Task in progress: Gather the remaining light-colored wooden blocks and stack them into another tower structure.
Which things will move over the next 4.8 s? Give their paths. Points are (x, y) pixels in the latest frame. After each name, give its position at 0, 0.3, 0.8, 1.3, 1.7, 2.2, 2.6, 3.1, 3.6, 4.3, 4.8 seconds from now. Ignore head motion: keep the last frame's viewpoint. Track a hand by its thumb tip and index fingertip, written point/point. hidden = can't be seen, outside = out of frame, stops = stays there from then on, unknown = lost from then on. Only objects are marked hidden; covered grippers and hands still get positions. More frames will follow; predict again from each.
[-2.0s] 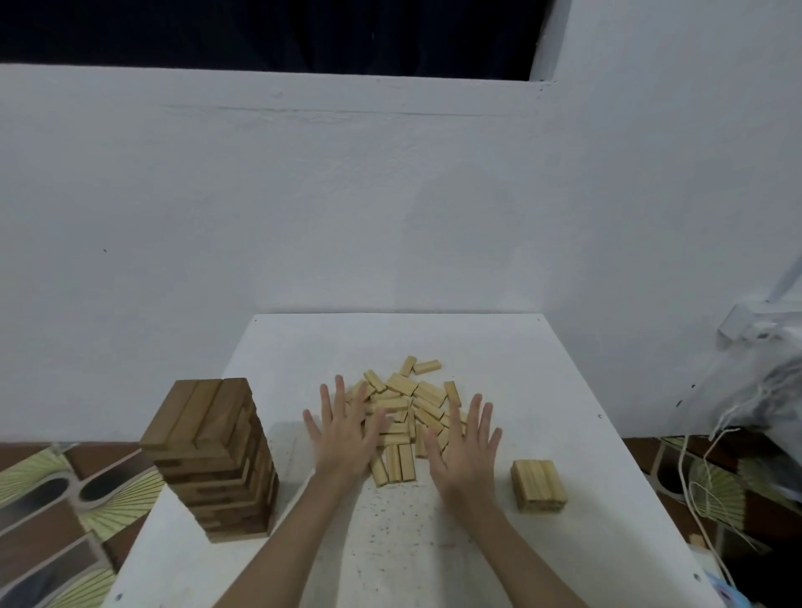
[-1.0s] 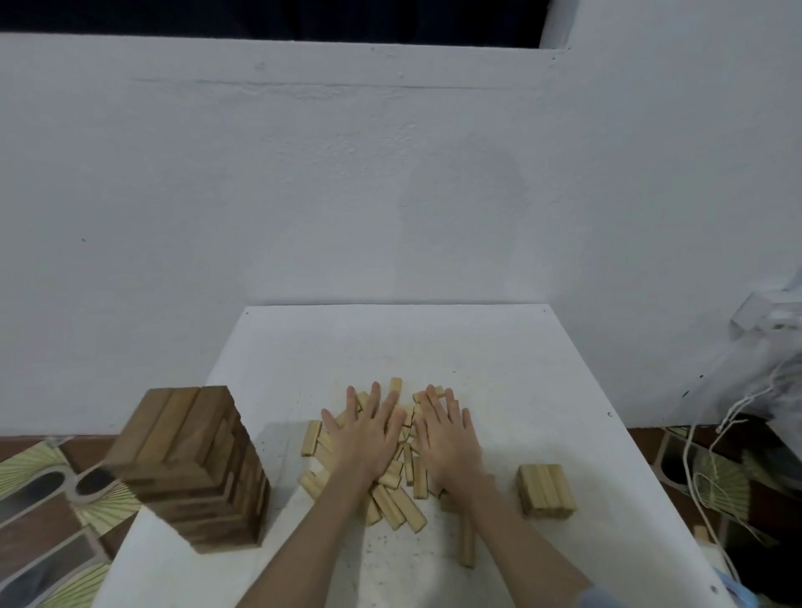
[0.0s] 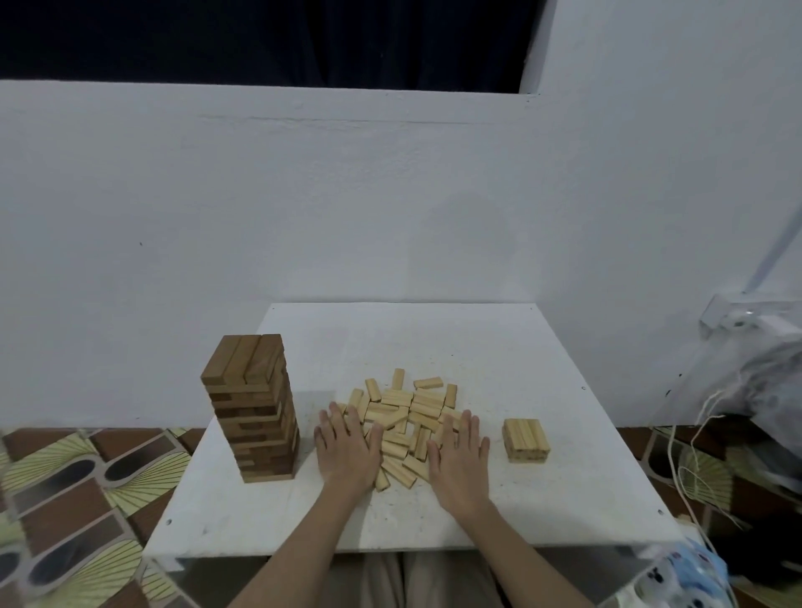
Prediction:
row of three light wooden blocks: (401, 470) (401, 470) (396, 471) (400, 474) (400, 474) (407, 478) (412, 476) (412, 476) (417, 479) (403, 479) (403, 479)
left hand: (375, 421)/(347, 402) (381, 423)/(377, 402) (360, 476)/(378, 450) (387, 486)/(389, 458) (390, 484)/(390, 449) (393, 494)/(394, 453) (397, 490)/(398, 450) (400, 496)/(397, 457) (403, 494)/(400, 460) (389, 497)/(380, 464) (391, 495)/(381, 463)

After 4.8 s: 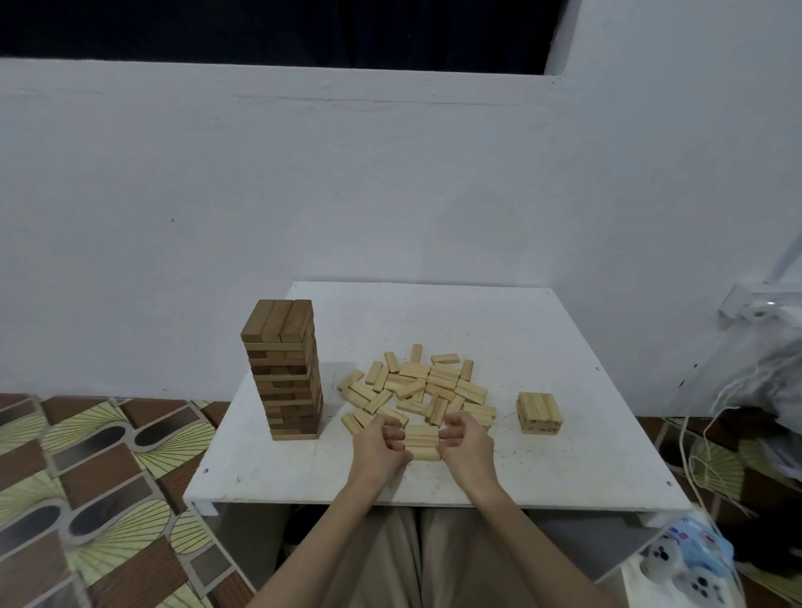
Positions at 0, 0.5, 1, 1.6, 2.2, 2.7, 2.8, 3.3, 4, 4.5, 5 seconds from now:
row of three light wooden blocks: (421, 443) (422, 442) (422, 442) (422, 443) (462, 425) (529, 395) (538, 393) (545, 400) stops
left hand: (410, 456)/(401, 427) (409, 453)/(401, 428) (407, 454)/(398, 430) (408, 453)/(399, 431) (448, 430)/(435, 408) (515, 403)/(503, 381) (524, 400)/(512, 379) (534, 409)/(520, 387) (534, 411)/(520, 389) (532, 412)/(520, 391) (509, 358)/(507, 385)
right hand: (443, 443)/(440, 421) (443, 444)/(442, 421) (439, 446)/(443, 422) (439, 446)/(445, 422) (479, 430)/(486, 406) (550, 407)/(555, 384) (557, 404)/(564, 381) (562, 411)/(568, 386) (561, 414)/(566, 389) (560, 413)/(566, 389) (586, 363)/(570, 391)

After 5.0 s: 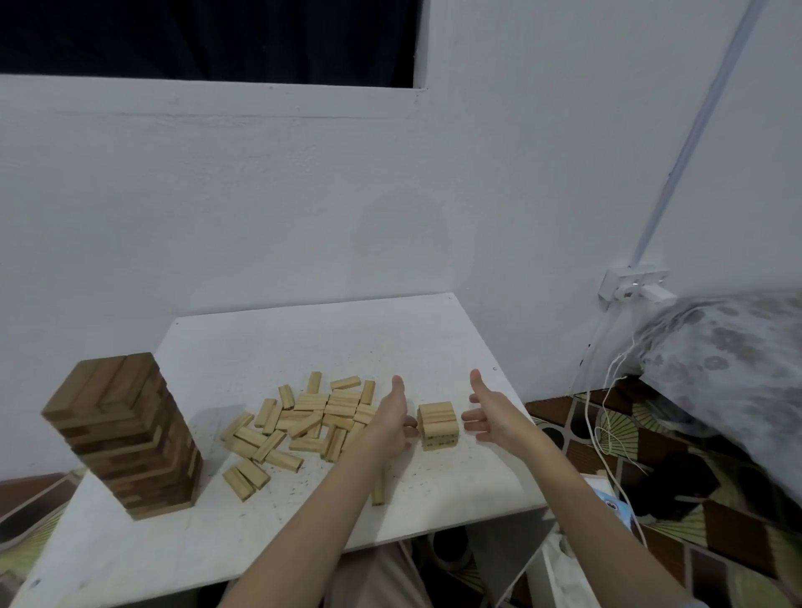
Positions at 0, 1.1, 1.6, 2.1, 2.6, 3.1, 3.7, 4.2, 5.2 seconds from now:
row of three light wooden blocks: hidden hidden hidden hidden hidden hidden hidden (264, 470) (286, 471)
left hand: (398, 378)/(405, 404) (406, 358)/(413, 397) (408, 364)/(417, 396) (397, 368)/(404, 413) (392, 377)/(413, 424) (393, 382)/(419, 426) (346, 393)/(354, 400) (256, 471)/(250, 448) (300, 494)/(276, 447)
right hand: (472, 371)/(465, 399) (459, 355)/(450, 388) (461, 353)/(453, 384) (463, 361)/(462, 393) (471, 362)/(469, 402) (470, 366)/(462, 411) (410, 383)/(405, 376) (309, 469)/(304, 458) (312, 469)/(297, 456)

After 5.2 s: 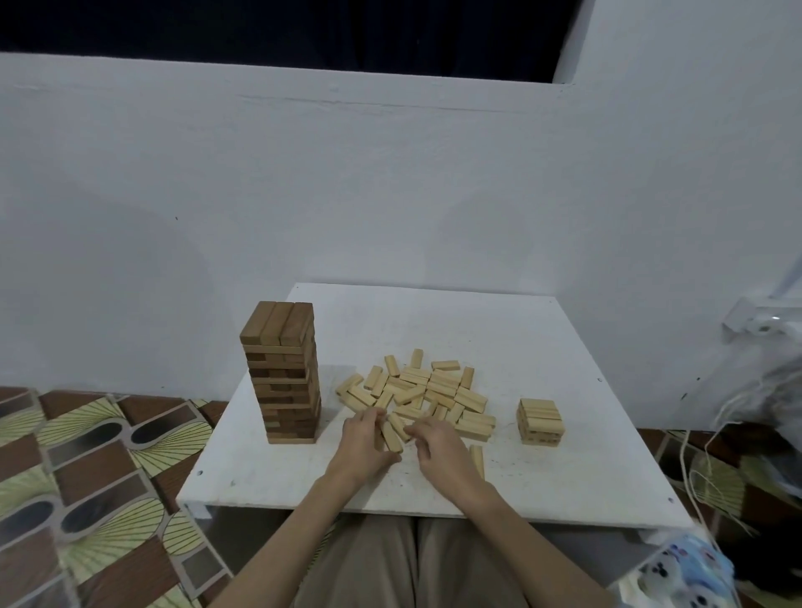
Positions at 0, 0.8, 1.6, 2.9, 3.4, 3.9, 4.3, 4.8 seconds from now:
row of three light wooden blocks: (392, 432) (401, 439) (402, 442) (418, 450) (418, 451) (429, 434) (475, 420) (537, 406)
left hand: (404, 455)/(384, 409) (411, 465)/(393, 410) (404, 467)/(397, 411) (421, 473)/(410, 409) (423, 472)/(413, 411) (437, 460)/(421, 393) (482, 441)/(462, 373) (550, 426)/(509, 353)
right hand: (418, 435)/(403, 421) (426, 441)/(410, 411) (404, 461)/(400, 403) (417, 472)/(411, 406) (415, 473)/(407, 407) (424, 458)/(416, 391) (472, 445)/(465, 376) (538, 426)/(529, 362)

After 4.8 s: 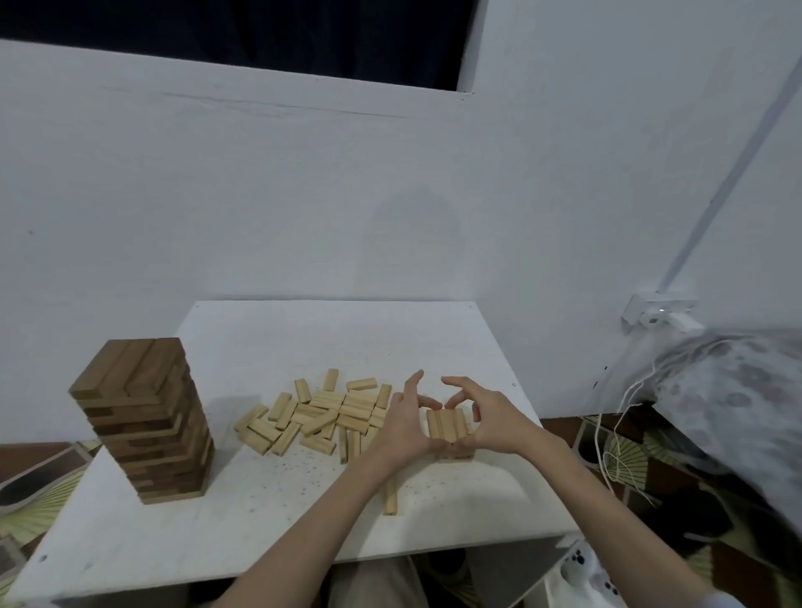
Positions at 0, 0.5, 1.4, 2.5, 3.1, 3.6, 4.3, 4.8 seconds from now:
left hand: (459, 445)/(419, 370) (475, 443)/(434, 372) (471, 443)/(435, 375) (431, 371)/(423, 409) (427, 364)/(420, 399) (464, 399)/(425, 369) (464, 453)/(443, 373) (470, 450)/(445, 371)
right hand: (449, 446)/(439, 378) (460, 446)/(452, 379) (457, 443)/(452, 378) (476, 361)/(473, 387) (478, 353)/(476, 387) (464, 383)/(487, 358) (462, 459)/(451, 375) (455, 451)/(449, 372)

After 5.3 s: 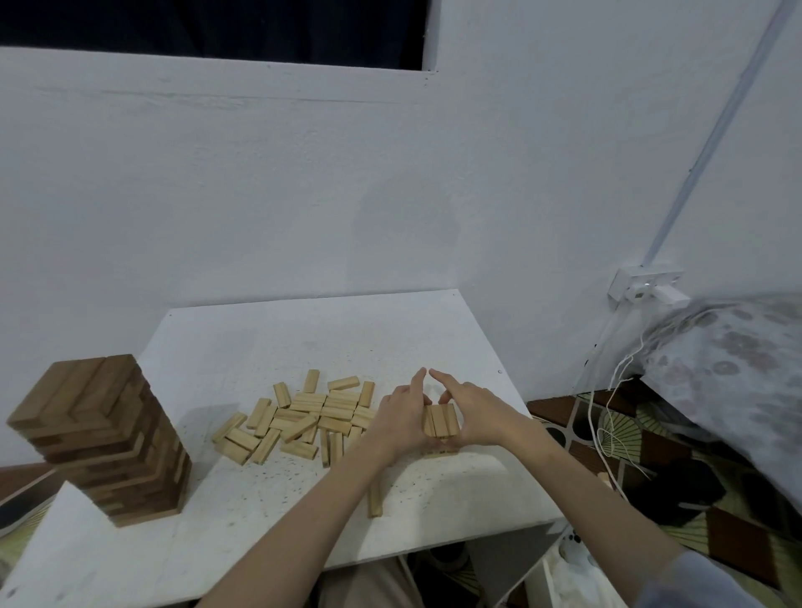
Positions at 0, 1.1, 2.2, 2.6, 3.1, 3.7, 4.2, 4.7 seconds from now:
single light wooden block: (375, 495) (375, 495) (375, 495) (375, 495) (370, 488) (346, 494) (342, 499) (347, 484)
left hand: (453, 444)/(423, 365) (451, 444)/(421, 368) (314, 424)/(318, 415) (333, 459)/(333, 435) (321, 446)/(311, 462) (314, 463)/(326, 446) (335, 467)/(336, 460) (354, 479)/(347, 455)
right hand: (436, 447)/(429, 365) (438, 447)/(429, 366) (375, 422)/(365, 406) (356, 464)/(347, 450) (357, 485)/(357, 458) (340, 468)/(331, 445) (337, 509)/(339, 489) (360, 478)/(352, 450)

